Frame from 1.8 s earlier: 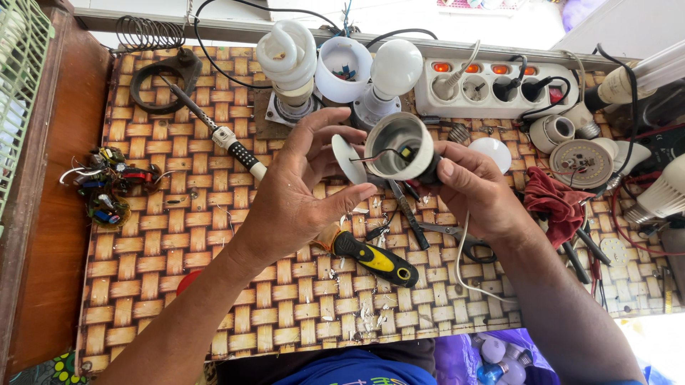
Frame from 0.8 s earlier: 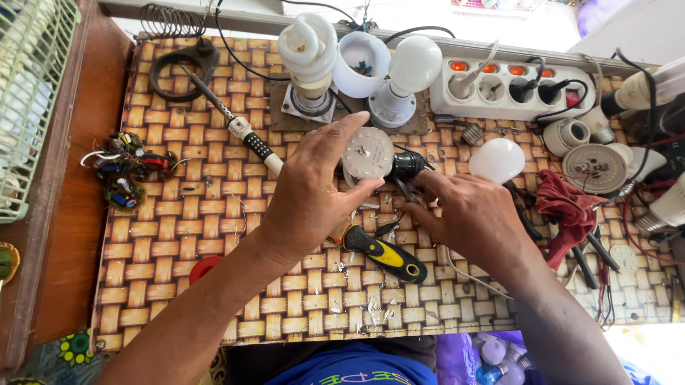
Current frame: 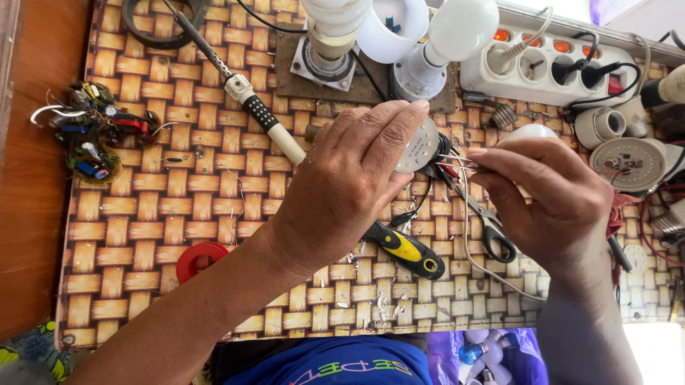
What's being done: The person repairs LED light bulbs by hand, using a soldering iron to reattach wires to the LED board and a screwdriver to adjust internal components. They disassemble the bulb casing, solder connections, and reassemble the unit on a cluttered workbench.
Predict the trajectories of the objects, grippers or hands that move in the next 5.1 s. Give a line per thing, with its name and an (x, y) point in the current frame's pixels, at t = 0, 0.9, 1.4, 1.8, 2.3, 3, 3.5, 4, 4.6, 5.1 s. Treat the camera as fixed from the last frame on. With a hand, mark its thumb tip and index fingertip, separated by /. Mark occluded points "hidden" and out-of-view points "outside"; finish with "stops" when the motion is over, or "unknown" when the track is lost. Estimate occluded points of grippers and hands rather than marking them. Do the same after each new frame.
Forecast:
opened white LED bulb with round LED board: (417, 145) (422, 150) (424, 151) (423, 151) (422, 150) (424, 151) (423, 153) (425, 157) (421, 158) (414, 159)
metal tweezers with dark grip: (460, 161) (446, 169) (444, 168) (442, 167) (444, 173) (440, 176) (443, 177) (444, 184) (461, 140) (441, 147)
left hand: (411, 175)/(421, 106) (409, 152)/(424, 118) (411, 149)/(427, 123) (410, 154)/(427, 123) (411, 157)/(424, 120) (409, 183)/(424, 121) (413, 183)/(424, 124) (416, 189)/(422, 125) (421, 186)/(421, 119) (421, 193)/(416, 116)
right hand: (469, 174)/(477, 158) (468, 168)/(477, 161) (465, 160)/(474, 160) (465, 155)/(471, 160) (462, 164)/(475, 165) (456, 168)/(468, 172) (460, 173)/(469, 173) (458, 182)/(465, 179) (467, 157)/(480, 145) (436, 172)/(450, 152)

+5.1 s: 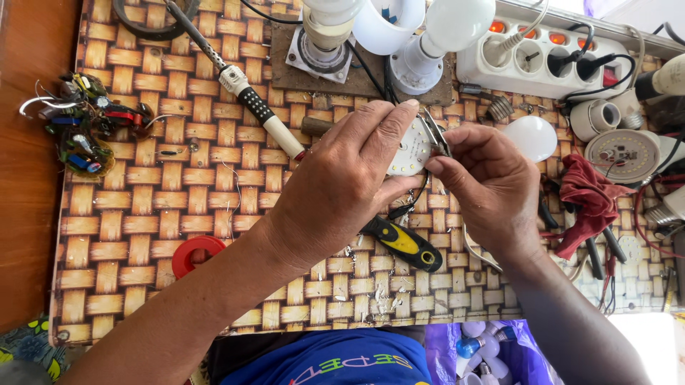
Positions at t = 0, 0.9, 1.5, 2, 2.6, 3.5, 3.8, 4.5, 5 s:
opened white LED bulb with round LED board: (410, 149) (407, 148) (410, 148) (411, 149) (411, 152) (408, 156) (405, 160) (402, 160) (403, 150)
metal tweezers with dark grip: (437, 135) (453, 149) (443, 171) (442, 172) (436, 178) (431, 160) (435, 150) (425, 143) (435, 179)
left hand: (417, 183)/(411, 104) (406, 182)/(410, 109) (405, 182)/(410, 113) (406, 183)/(411, 114) (410, 184)/(408, 120) (413, 187)/(409, 120) (415, 201)/(406, 121) (390, 196)/(407, 126) (391, 182)/(408, 116)
right hand: (432, 162)/(445, 142) (450, 164)/(462, 144) (463, 170)/(464, 166) (461, 169)/(462, 168) (452, 179)/(457, 177) (441, 172)/(444, 160) (443, 167)/(447, 153) (435, 166)/(440, 151) (446, 185)/(451, 177)

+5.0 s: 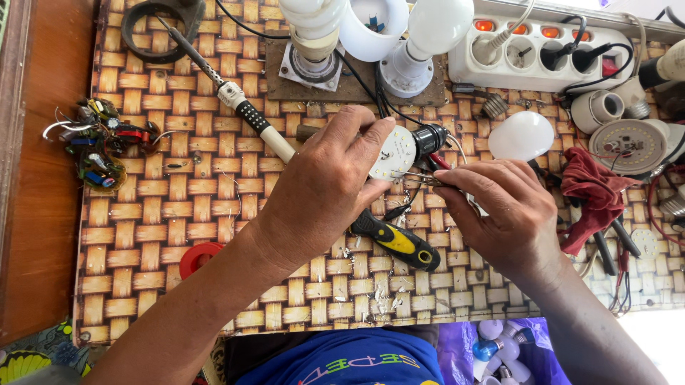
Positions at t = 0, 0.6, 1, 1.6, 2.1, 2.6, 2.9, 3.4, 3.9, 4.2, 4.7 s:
opened white LED bulb with round LED board: (393, 153) (392, 156) (392, 156) (394, 156) (395, 158) (395, 159) (396, 159) (392, 164) stops
metal tweezers with dark grip: (426, 180) (421, 183) (423, 183) (420, 185) (418, 186) (417, 189) (419, 175) (402, 155) (392, 152) (391, 152) (402, 144)
left hand: (384, 184)/(394, 120) (389, 194)/(391, 125) (388, 193)/(390, 124) (389, 192)/(388, 125) (395, 196)/(391, 130) (397, 197)/(388, 131) (395, 198)/(393, 129) (384, 195)/(395, 130) (380, 195)/(396, 133) (379, 196)/(395, 139) (378, 193)/(396, 131)
right hand: (438, 184)/(441, 176) (434, 186)/(438, 181) (435, 185)/(438, 179) (428, 187)/(433, 187) (419, 189)/(428, 185) (418, 192)/(428, 191) (433, 182)/(437, 173) (431, 137)/(423, 144) (426, 123)/(414, 134) (422, 127)/(411, 136) (440, 119)/(427, 128)

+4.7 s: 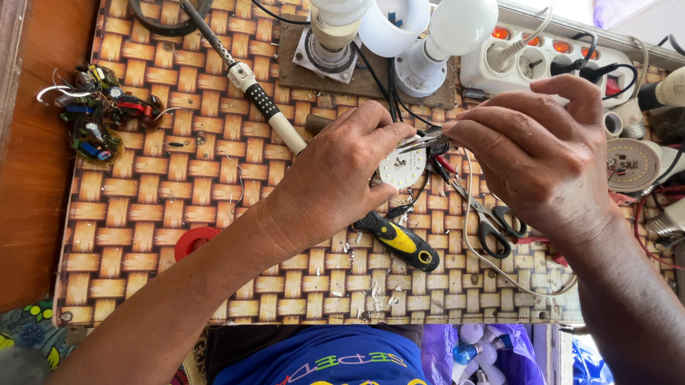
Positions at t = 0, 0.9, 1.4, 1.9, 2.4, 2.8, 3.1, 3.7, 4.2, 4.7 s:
metal tweezers with dark grip: (422, 141) (420, 142) (429, 140) (428, 141) (439, 140) (436, 142) (436, 143) (449, 150) stops
left hand: (387, 190)/(413, 128) (385, 188)/(413, 133) (391, 190)/(411, 130) (396, 193)/(411, 133) (396, 192)/(411, 131) (397, 194)/(410, 130) stops
right hand: (463, 119)/(449, 128) (454, 120)/(444, 129) (458, 129)/(454, 131) (453, 130)/(452, 132) (462, 133)/(465, 137) (459, 137)/(465, 136) (459, 137)/(463, 141) (465, 151)/(468, 151) (461, 155)/(468, 154) (460, 157)/(466, 156)

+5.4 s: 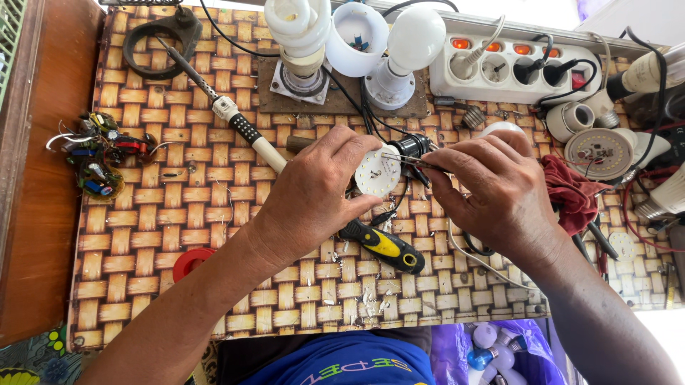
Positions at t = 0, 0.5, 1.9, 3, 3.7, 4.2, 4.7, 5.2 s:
metal tweezers with dark grip: (415, 161) (429, 174) (436, 184) (422, 233) stops
left hand: (377, 205)/(379, 147) (379, 204)/(379, 145) (382, 203)/(378, 146) (370, 189)/(367, 133) (379, 201)/(375, 133) (393, 192)/(369, 143) (398, 201)/(359, 140) (397, 198)/(371, 139)
right hand: (422, 165)/(427, 162) (432, 176)/(435, 170) (433, 184)/(437, 181) (420, 166)/(414, 131) (403, 174)/(400, 136) (410, 168)/(413, 135) (408, 171)/(417, 135) (407, 161)/(418, 136)

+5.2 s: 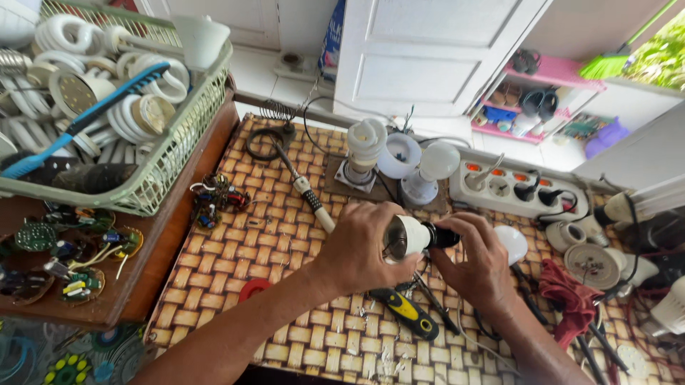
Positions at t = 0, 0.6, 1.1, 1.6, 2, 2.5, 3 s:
opened white LED bulb with round LED board: (406, 237) (407, 235) (409, 233) (410, 237) (401, 229) (393, 230) (399, 226)
black lamp socket with cord: (443, 236) (443, 237) (437, 241) (442, 240) (439, 238) (442, 235) (448, 218)
left hand: (420, 260)/(406, 218) (415, 260)/(408, 216) (423, 248)/(403, 216) (422, 263)/(407, 218) (407, 222)/(390, 226) (404, 214)/(396, 234) (406, 225)/(394, 224)
right hand: (429, 242)/(438, 223) (436, 241)/(442, 222) (432, 246)/(434, 222) (434, 247)/(443, 224) (425, 251)/(434, 222) (438, 237)/(432, 240) (441, 230)/(453, 201)

